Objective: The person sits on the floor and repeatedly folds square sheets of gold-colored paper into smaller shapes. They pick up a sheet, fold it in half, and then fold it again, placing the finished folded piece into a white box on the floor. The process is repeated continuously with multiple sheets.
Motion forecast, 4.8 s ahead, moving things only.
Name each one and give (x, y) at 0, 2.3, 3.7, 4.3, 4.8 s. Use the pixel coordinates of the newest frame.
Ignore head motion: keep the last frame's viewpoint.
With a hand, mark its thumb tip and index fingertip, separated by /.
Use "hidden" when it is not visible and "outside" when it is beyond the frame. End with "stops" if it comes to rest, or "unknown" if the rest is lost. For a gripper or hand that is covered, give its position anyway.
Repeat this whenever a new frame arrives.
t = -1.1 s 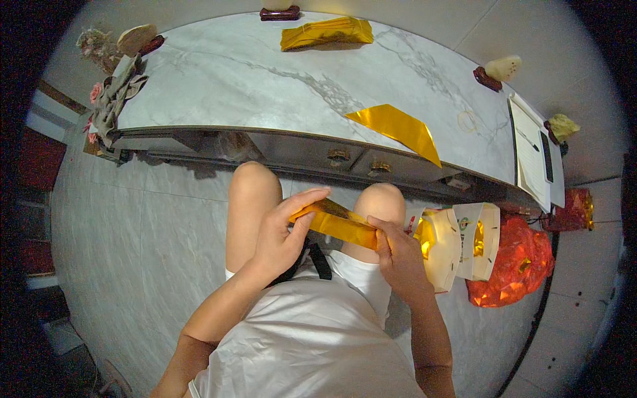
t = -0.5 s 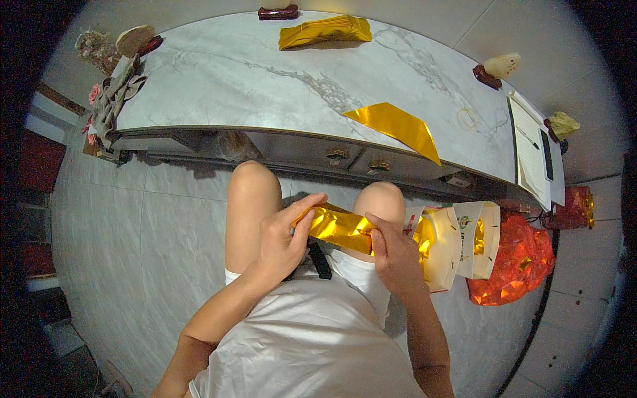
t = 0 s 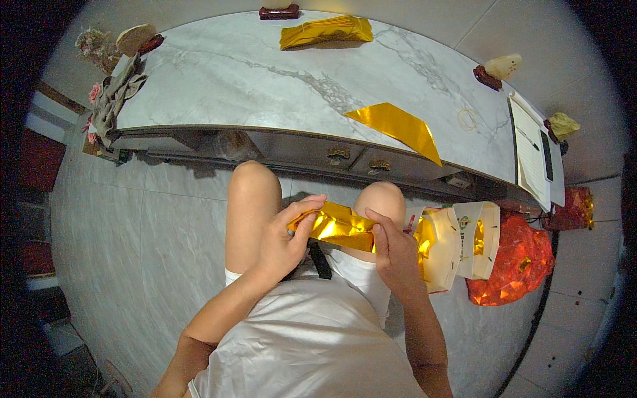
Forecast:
gold foil paper piece: (340, 226) (347, 235) (430, 260) hidden hidden
left hand: (311, 214)/(319, 203) (323, 240)/(326, 203) (297, 220)/(310, 219) (302, 226)/(313, 224) (307, 226)/(315, 223)
right hand: (373, 228)/(369, 212) (375, 230)/(371, 210) (456, 271)/(459, 272) (428, 163)/(433, 143) (431, 161)/(430, 147)

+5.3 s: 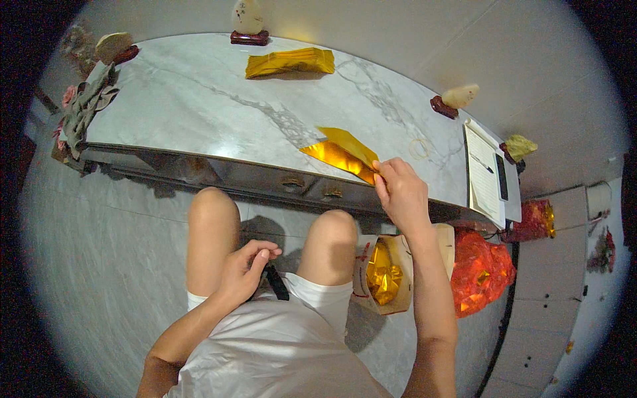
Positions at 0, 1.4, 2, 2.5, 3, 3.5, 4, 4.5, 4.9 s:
gold foil paper piece: (350, 145) (267, 214) (267, 229) (287, 239) (290, 246) (291, 254) (294, 250) (299, 254) (393, 268)
left hand: (266, 250)/(273, 249) (293, 242)/(297, 241) (279, 244)/(280, 232) (254, 237)/(270, 221) (261, 241)/(277, 226) (262, 240)/(272, 226) (260, 250)/(269, 222) (272, 257)/(280, 225) (283, 259)/(288, 234)
right hand: (380, 176)/(379, 165) (304, 254)/(303, 227) (321, 252)/(313, 223) (325, 261)/(323, 227) (331, 256)/(325, 241) (321, 258)/(319, 239) (323, 252)/(321, 233) (334, 255)/(329, 236) (410, 277)/(402, 280)

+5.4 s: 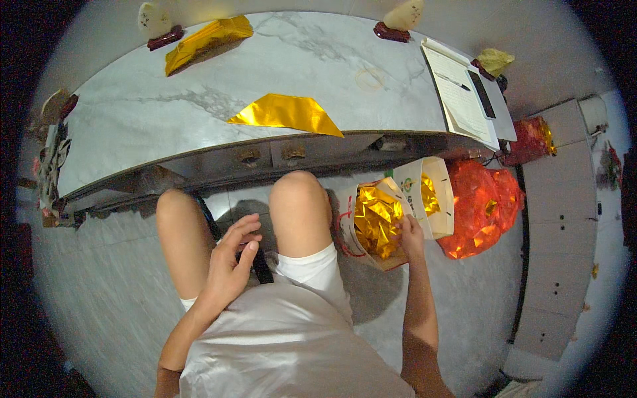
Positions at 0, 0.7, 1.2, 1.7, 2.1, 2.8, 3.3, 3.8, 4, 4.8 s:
gold foil paper piece: (288, 112) (288, 112) (273, 118) (221, 194) (222, 191) (240, 210) (252, 218) (263, 226) stops
left hand: (253, 243)/(257, 225) (258, 247)/(261, 233) (263, 222)/(270, 214) (259, 215)/(263, 225) (255, 217)/(266, 215) (215, 210)/(220, 193) (215, 218)/(225, 199) (226, 221)/(233, 201) (227, 221)/(231, 201) (230, 220)/(237, 204)
right hand: (405, 220)/(403, 218) (359, 152)/(362, 133) (320, 144)/(314, 132) (274, 226)/(264, 207) (278, 224)/(268, 207) (300, 227)/(282, 199) (299, 225)/(288, 203) (296, 225)/(291, 209) (291, 224)/(286, 207) (292, 225)/(283, 204)

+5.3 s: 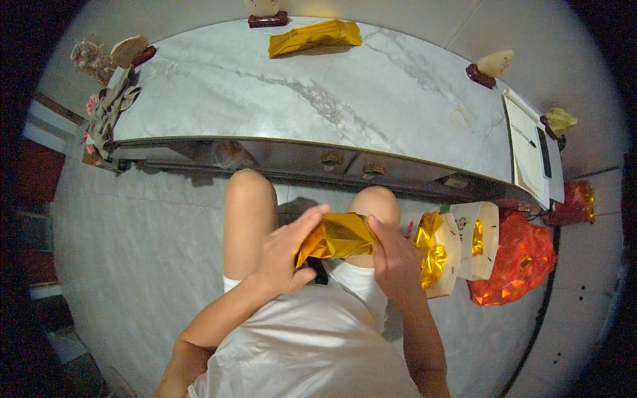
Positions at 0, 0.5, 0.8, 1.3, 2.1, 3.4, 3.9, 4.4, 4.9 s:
gold foil paper piece: (337, 236) (431, 243) (428, 258) hidden hidden hidden hidden hidden hidden
bundle of gold foil papers: (316, 37) (316, 37) (316, 37) (316, 37) (316, 37) (319, 38) (355, 87) (354, 178) (336, 186)
thin rubber band: hidden hidden hidden hidden hidden hidden hidden (359, 167) (332, 180)
white paper bag with red handles: (436, 253) (436, 253) (436, 253) (441, 254) (441, 246) (457, 256) stops
left hand: (316, 246)/(319, 210) (318, 226)/(331, 220) (343, 232)/(350, 230) (407, 260)/(415, 254) (399, 256)/(399, 253) (326, 58)/(327, 26) (337, 90)/(346, 78) (327, 191)/(346, 180) (340, 201)/(346, 195)
right hand: (370, 244)/(370, 217) (444, 258)/(440, 259) (443, 277)/(439, 281) (456, 250)/(460, 253) (459, 238)/(462, 241) (441, 214)/(441, 210) (420, 191)/(415, 180) (381, 216)/(376, 189) (365, 238)/(367, 207)

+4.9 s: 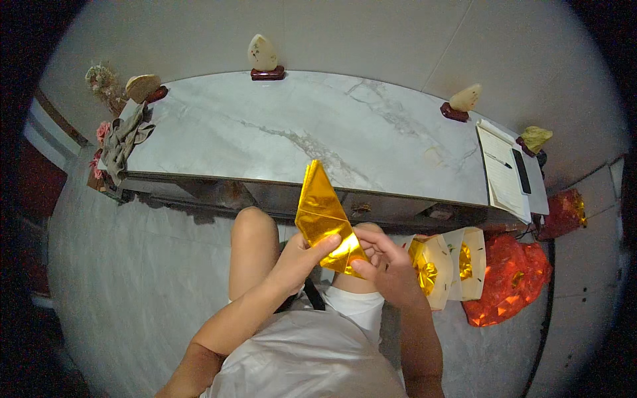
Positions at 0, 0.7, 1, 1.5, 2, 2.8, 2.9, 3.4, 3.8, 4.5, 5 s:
bundle of gold foil papers: (326, 221) (317, 227) (316, 231) (322, 237) (320, 240) (322, 243) (321, 244) (328, 244) (330, 265) (332, 255) (481, 256)
thin rubber band: (322, 215) (340, 225) (342, 227) (344, 226) (342, 227) (345, 232) (344, 234) (352, 245) (424, 213) hidden hidden
left hand: (329, 232)/(335, 227) (330, 236)/(331, 231) (330, 239)/(332, 229) (335, 246)/(330, 231) (334, 253)/(329, 229) (326, 254)/(328, 234) (325, 249)/(327, 233) (327, 249)/(334, 244) (321, 266)/(324, 261) (326, 257)/(326, 245) (294, 209)/(311, 223)
right hand: (352, 261)/(352, 236) (351, 241)/(358, 238) (349, 242)/(357, 242) (348, 242)/(357, 242) (344, 241)/(355, 240) (350, 249)/(358, 246) (349, 254)/(356, 251) (380, 253)/(383, 255) (421, 209)/(424, 214) (357, 223)/(362, 210) (411, 238)/(404, 237)

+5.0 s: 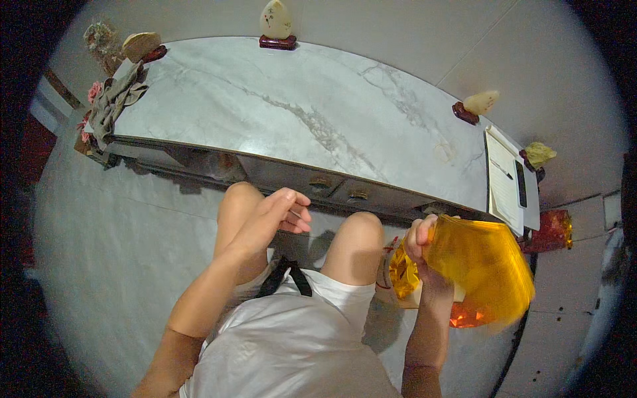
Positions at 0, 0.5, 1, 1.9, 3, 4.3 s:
bundle of gold foil papers: (478, 264) (397, 246) (396, 238) (338, 232) (287, 205) (378, 150)
left hand: (291, 191)/(307, 207) (289, 203)/(302, 216) (290, 202)/(322, 220) (303, 221)/(316, 232) (266, 189)/(281, 200) (333, 132)/(340, 163)
right hand: (413, 236)/(404, 234) (431, 224)/(417, 219) (404, 232)/(396, 222) (374, 219)/(379, 225) (385, 226)/(370, 229) (395, 216)/(378, 214)

